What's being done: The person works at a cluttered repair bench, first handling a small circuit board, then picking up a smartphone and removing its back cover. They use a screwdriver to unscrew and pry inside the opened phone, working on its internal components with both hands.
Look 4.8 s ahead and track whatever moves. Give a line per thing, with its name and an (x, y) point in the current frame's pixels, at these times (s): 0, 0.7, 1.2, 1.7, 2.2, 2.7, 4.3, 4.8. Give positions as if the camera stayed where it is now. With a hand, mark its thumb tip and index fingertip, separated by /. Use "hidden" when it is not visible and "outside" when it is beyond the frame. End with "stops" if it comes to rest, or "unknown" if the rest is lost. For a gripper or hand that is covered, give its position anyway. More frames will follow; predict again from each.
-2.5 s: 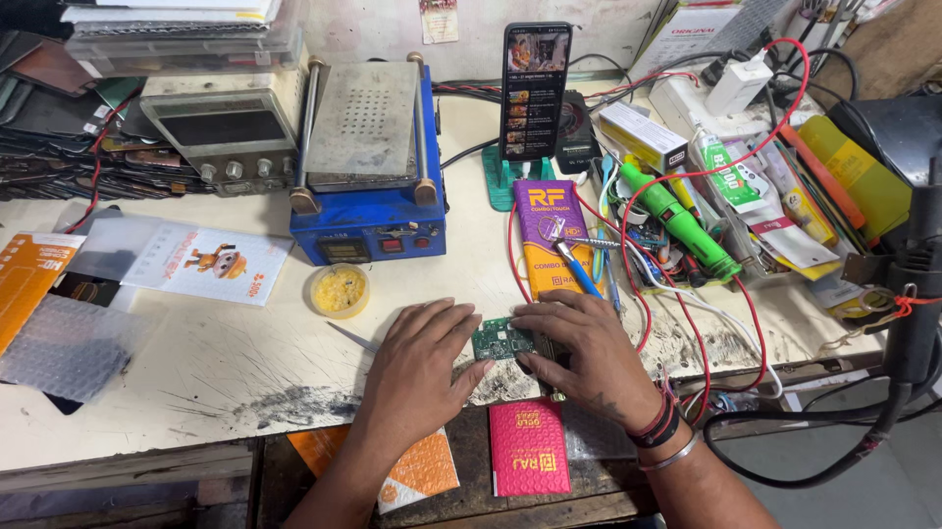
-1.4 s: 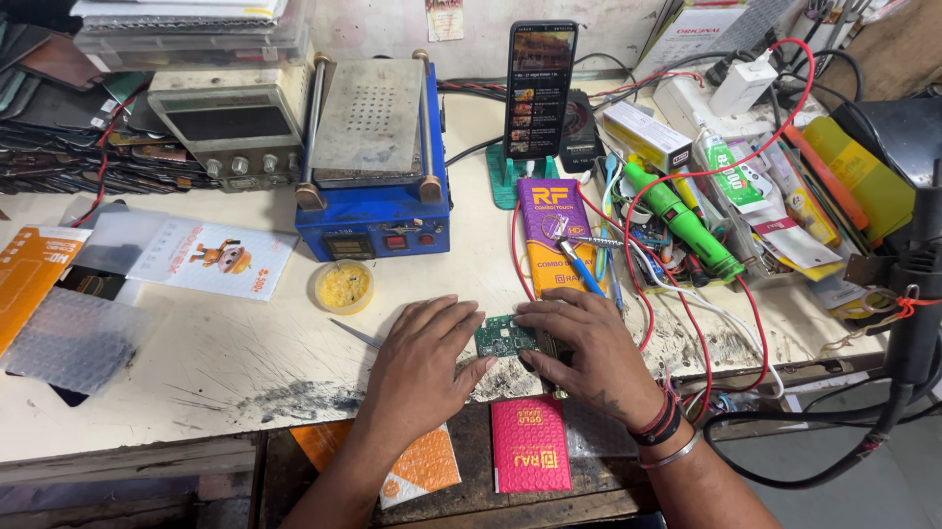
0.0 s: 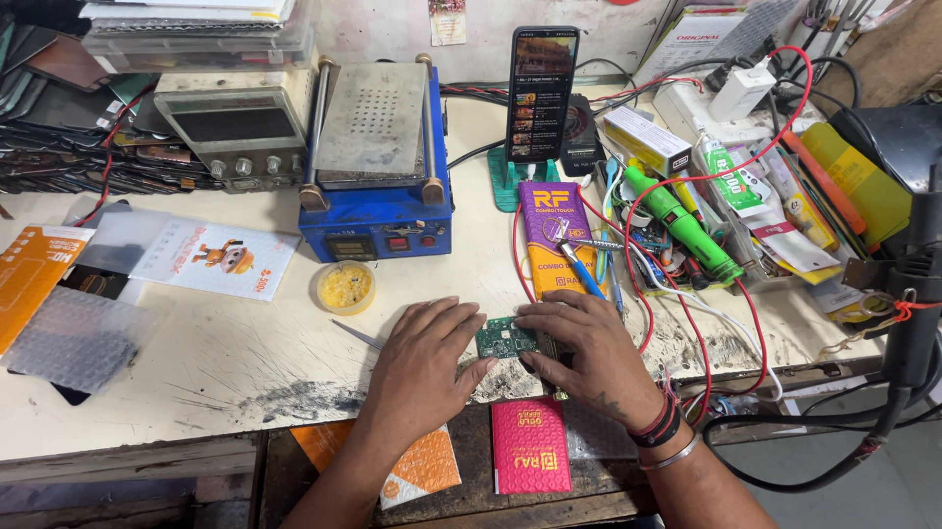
left hand: (492, 364)/(477, 317) (493, 364)/(477, 317) (493, 362)/(478, 314) (477, 362)/(465, 315) (477, 357)/(464, 309) (482, 355)/(468, 311) (479, 360)/(462, 313) (441, 376)/(440, 348)
right hand: (524, 361)/(520, 320) (525, 360)/(521, 318) (524, 362)/(520, 317) (545, 337)/(542, 319) outside outside outside outside

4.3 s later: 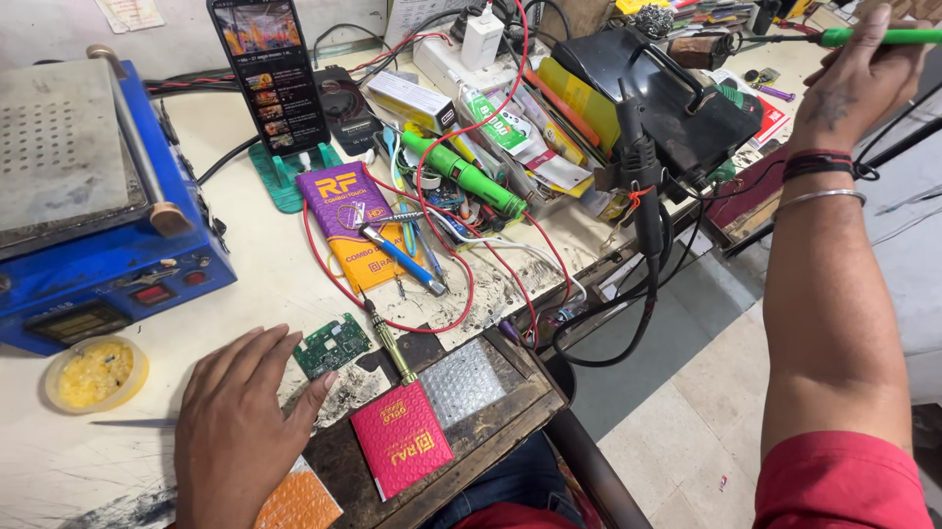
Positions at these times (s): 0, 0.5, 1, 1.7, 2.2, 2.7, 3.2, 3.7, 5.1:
small green circuit board: (331, 345) (331, 345) (331, 345) (331, 345) (334, 344) (335, 339) (336, 336) (335, 338) (285, 272)
green-handled soldering iron: (871, 37) (756, 45) hidden hidden hidden hidden hidden hidden hidden
smartphone body: hidden hidden hidden hidden hidden hidden hidden outside (397, 390)
black phone case with ring: hidden hidden hidden hidden hidden hidden hidden outside (397, 390)
left hand: (328, 376)/(291, 336) (283, 415)/(268, 387) outside outside outside outside outside outside (346, 411)/(427, 378)
right hand: outside (756, 37)/(763, 41) (601, 287)/(607, 274) (499, 382)/(490, 368) (360, 362)/(331, 328) (363, 349)/(339, 321) (359, 349)/(337, 320) (353, 357)/(328, 321) (394, 326)/(382, 310)

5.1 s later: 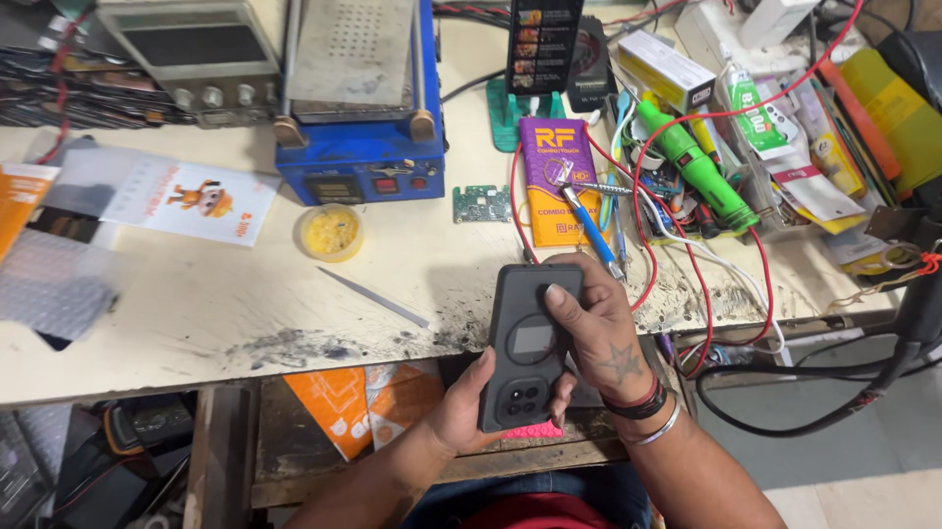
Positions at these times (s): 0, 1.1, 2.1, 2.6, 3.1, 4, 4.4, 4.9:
smartphone body: (530, 348) (542, 358) (538, 360) (534, 348) (546, 363) (550, 339) (494, 330) (497, 330)
black phone case with ring: (530, 348) (539, 357) (533, 360) (530, 349) (545, 366) (545, 398) (580, 464) (669, 148)
dark green phone back cover: hidden hidden hidden hidden hidden (550, 336) (494, 330) (497, 330)
left hand: (482, 345)/(559, 351) (489, 357)/(569, 364) (509, 359)/(575, 365) (500, 343)/(568, 344) (513, 365)/(575, 331) (506, 360)/(561, 319) (445, 325)/(531, 308) (446, 322)/(535, 296)
right hand: (551, 290)/(543, 271) (564, 304)/(565, 274) (527, 336)/(528, 304) (521, 332)/(522, 254) (565, 351)/(587, 287) (595, 394)/(587, 359) (678, 492)/(668, 470) (681, 185)/(664, 169)

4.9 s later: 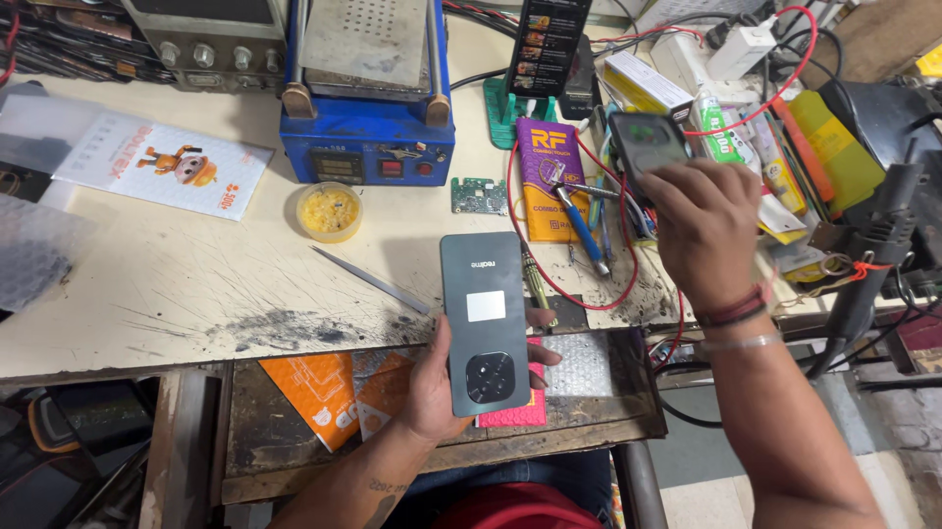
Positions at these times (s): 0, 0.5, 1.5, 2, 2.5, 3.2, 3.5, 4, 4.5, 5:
smartphone body: (486, 322) (490, 326) (489, 316) (388, 315) (291, 309) (478, 310) (492, 223) (483, 240) stops
black phone case with ring: (652, 159) (601, 129) stops
dark green phone back cover: (486, 322) (490, 326) (489, 316) (388, 315) (291, 309) (478, 310) (492, 223) (483, 240) stops
gold screwdriver: (536, 282) (536, 282) (536, 282) (536, 282) (545, 253) (566, 225) stops
left hand: (436, 311)/(522, 291) (443, 314)/(524, 292) (440, 310)/(521, 278) (343, 308)/(399, 271) (243, 299)/(306, 260) (436, 292)/(511, 286) (461, 199)/(525, 209) (451, 216)/(509, 217) (452, 220)/(514, 224) (454, 221)/(511, 227)
right hand: (656, 195)/(644, 178) (663, 229)/(666, 196) (804, 519)/(817, 490) (548, 340)/(542, 315) (552, 288)/(536, 271) (540, 265)/(544, 236) (545, 192)/(560, 165) (534, 204)/(550, 181) stops

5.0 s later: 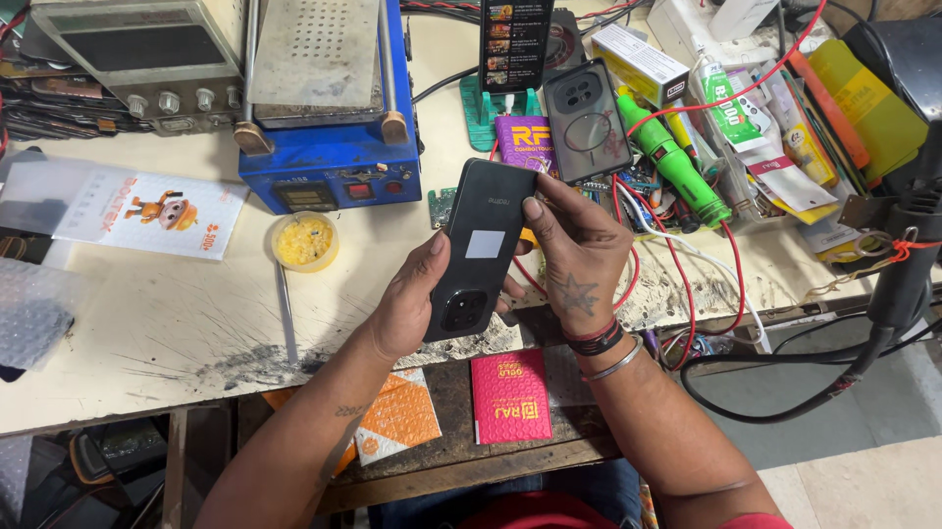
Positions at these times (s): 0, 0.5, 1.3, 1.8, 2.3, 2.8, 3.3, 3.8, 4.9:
smartphone body: (478, 251) (476, 248) (481, 252) (471, 226) (450, 228) (428, 291) (436, 317) (442, 306) (449, 302)
dark green phone back cover: (478, 251) (476, 248) (485, 253) (499, 265) (647, 189) (597, 189) (592, 189) (575, 197) (686, 116)
left hand: (436, 234)/(502, 231) (436, 233)/(501, 228) (444, 238)/(506, 240) (435, 224)/(489, 216) (435, 225)/(471, 198) (425, 291)/(437, 252) (446, 304)/(459, 268) (468, 357)/(462, 256) (483, 345)/(461, 258)
right hand: (530, 206)/(543, 177) (525, 209)/(534, 172) (556, 205)/(551, 180) (538, 237)/(563, 214) (704, 199)/(719, 188) (597, 240)/(583, 228) (616, 261)/(577, 232) (601, 272)/(577, 241) (744, 189)/(721, 159)

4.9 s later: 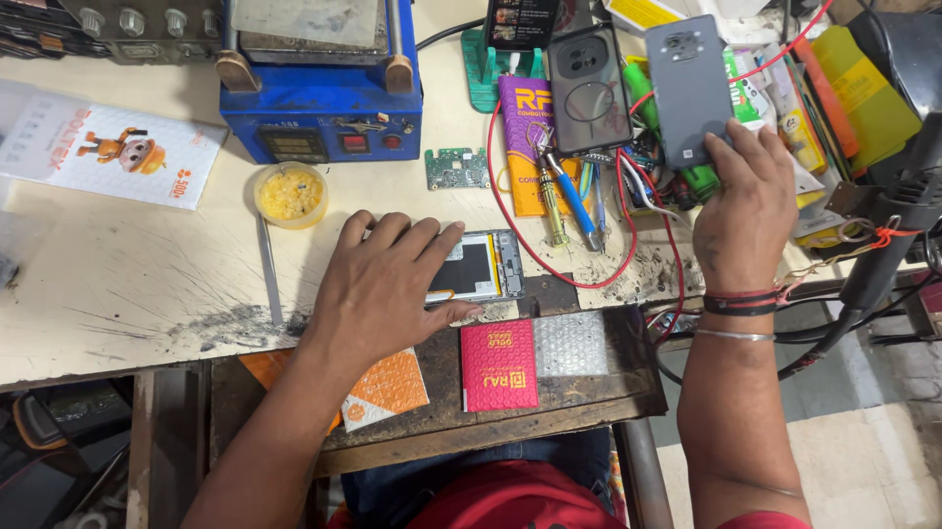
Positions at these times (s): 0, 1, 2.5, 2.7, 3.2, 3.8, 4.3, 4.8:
dark green phone back cover: (690, 93) (667, 100) stops
silver precision screwdriver: hidden hidden (586, 154) (643, 152) (660, 210) (633, 236) (577, 189) (564, 206)
left hand: (470, 314)/(451, 224) (500, 320)/(498, 278) (499, 320)/(494, 280) (499, 320)/(494, 282) (502, 320)/(497, 280) (510, 318)/(501, 277) (507, 318)/(498, 280) (500, 319)/(494, 280)
right hand: (733, 172)/(716, 140) (572, 196)/(586, 190) (613, 168)/(619, 157) (637, 171)/(653, 155) (645, 225)/(652, 203) (634, 247)/(639, 227) (567, 192)/(620, 134) (542, 216)/(590, 172)

